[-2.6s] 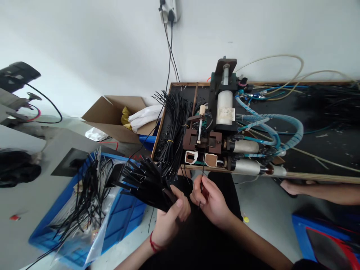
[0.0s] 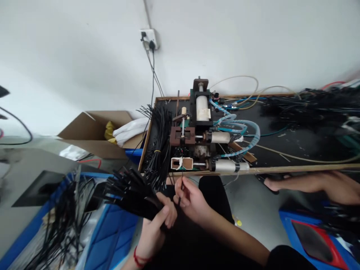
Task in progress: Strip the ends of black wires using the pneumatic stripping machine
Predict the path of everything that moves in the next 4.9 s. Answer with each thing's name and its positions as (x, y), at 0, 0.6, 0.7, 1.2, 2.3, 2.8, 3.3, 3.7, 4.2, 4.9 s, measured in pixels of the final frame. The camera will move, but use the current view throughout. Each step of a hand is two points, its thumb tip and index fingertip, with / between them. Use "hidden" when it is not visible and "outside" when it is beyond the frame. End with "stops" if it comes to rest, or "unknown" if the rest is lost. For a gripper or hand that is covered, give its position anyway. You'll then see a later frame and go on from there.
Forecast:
bundle of black wires: (137, 197) (144, 213) (146, 209) (155, 190) (138, 184) (133, 185) (135, 184) (135, 183) (141, 181) (139, 182)
single black wire: (182, 180) (176, 197) hidden hidden hidden hidden hidden hidden hidden hidden
single black wire: hidden hidden hidden (179, 189) (184, 180) (181, 179) stops
left hand: (167, 203)/(167, 214) (173, 228)/(172, 235) (173, 223)/(171, 229) (180, 197)/(176, 213) (166, 192)/(166, 200) (161, 191)/(161, 200) (162, 189)/(163, 198) (163, 190)/(164, 200) (166, 191)/(167, 198) (163, 190)/(165, 193)
right hand: (182, 178)/(179, 188) (177, 205)/(185, 215) (182, 205)/(191, 213) (176, 197)/(176, 210) (184, 178)/(179, 189) (181, 177)/(177, 188) (178, 178)/(176, 186) (178, 178)/(175, 185) stops

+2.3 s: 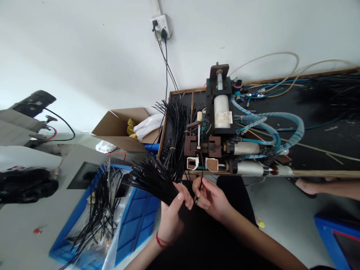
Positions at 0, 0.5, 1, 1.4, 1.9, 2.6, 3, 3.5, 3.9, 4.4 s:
bundle of black wires: (156, 182) (151, 183) (153, 182) (153, 181) (158, 180) (157, 180) (161, 183) (168, 181) (173, 179) (168, 178)
single black wire: (201, 180) (198, 179) (195, 178) (195, 178) (195, 178) (196, 178) (198, 181) (195, 186) hidden hidden
left hand: (183, 192)/(183, 200) (178, 191)/(179, 200) (179, 189)/(180, 198) (180, 189)/(181, 199) (183, 191)/(184, 198) (180, 191)/(183, 193) (184, 196)/(185, 199) (188, 194)/(189, 198) (195, 191)/(193, 212) (190, 189)/(194, 189)
right hand: (201, 178)/(197, 189) (198, 177)/(194, 188) (196, 178)/(193, 185) (195, 178)/(192, 185) (196, 177)/(190, 183) (196, 178)/(190, 183) (197, 183)/(189, 189) (197, 189)/(202, 198) (192, 189)/(190, 191) (201, 181)/(198, 187)

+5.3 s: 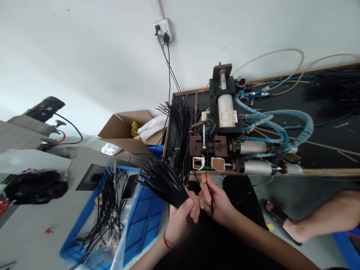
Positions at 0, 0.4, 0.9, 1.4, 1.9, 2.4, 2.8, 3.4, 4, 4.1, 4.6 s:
bundle of black wires: (167, 185) (166, 187) (166, 187) (166, 190) (174, 192) (176, 187) (177, 184) (166, 185) (170, 183) (169, 183) (170, 186)
single black wire: (206, 178) (205, 179) (205, 179) (205, 180) (199, 185) hidden hidden hidden hidden hidden hidden
single black wire: hidden hidden hidden hidden hidden hidden (197, 186) (210, 180) (206, 181) (206, 181) (209, 182)
left hand: (192, 197)/(192, 206) (192, 198)/(192, 207) (192, 198)/(193, 207) (191, 200)/(197, 216) (198, 204)/(204, 221) (202, 202)/(201, 216) (203, 196)/(204, 204) (192, 190)/(194, 201) (193, 192)/(194, 204) (192, 192)/(193, 202) (190, 195)/(194, 198)
right hand: (206, 176)/(204, 181) (205, 176)/(203, 183) (205, 175)/(203, 183) (205, 177)/(203, 183) (199, 185)/(201, 197) (205, 190)/(207, 199) (205, 189)/(203, 200) (209, 180)/(207, 185) (204, 179)/(204, 184) (204, 179)/(204, 184) (207, 179)/(207, 185)

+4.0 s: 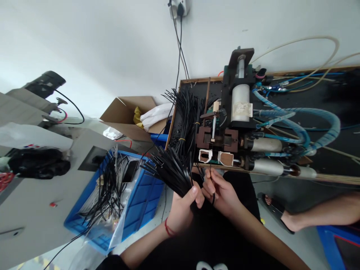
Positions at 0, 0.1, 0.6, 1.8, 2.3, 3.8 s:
bundle of black wires: (173, 173) (173, 172) (173, 176) (188, 169) (161, 178) (163, 169)
single black wire: hidden hidden hidden (215, 174) (213, 176) (208, 169)
left hand: (197, 184)/(197, 196) (196, 184)/(196, 193) (194, 187)/(197, 190) (212, 184)/(209, 189) (189, 181)/(187, 197) (191, 174)/(188, 184)
right hand: (209, 172)/(208, 177) (209, 172)/(208, 177) (212, 172)/(211, 179) (213, 180)/(213, 191) (214, 175)/(209, 180) (208, 171)/(206, 176)

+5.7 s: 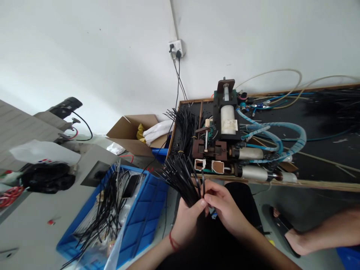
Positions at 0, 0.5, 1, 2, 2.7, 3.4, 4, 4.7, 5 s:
bundle of black wires: (183, 180) (169, 177) (159, 175) (163, 177) (176, 182) (177, 178) (166, 181) stops
single black wire: (204, 188) (199, 199) (207, 180) (203, 177) (204, 193) hidden hidden hidden hidden
left hand: (207, 197)/(204, 202) (190, 183)/(190, 196) (180, 177)/(180, 185) (186, 186)/(185, 186) (197, 195)/(195, 206) (200, 189)/(198, 193) (190, 186)/(188, 195) stops
right hand: (205, 194)/(204, 197) (200, 201)/(197, 210) (206, 179)/(204, 185) (202, 178)/(199, 183) (206, 198)/(208, 202) (205, 185)/(200, 195) (206, 181)/(203, 189) stops

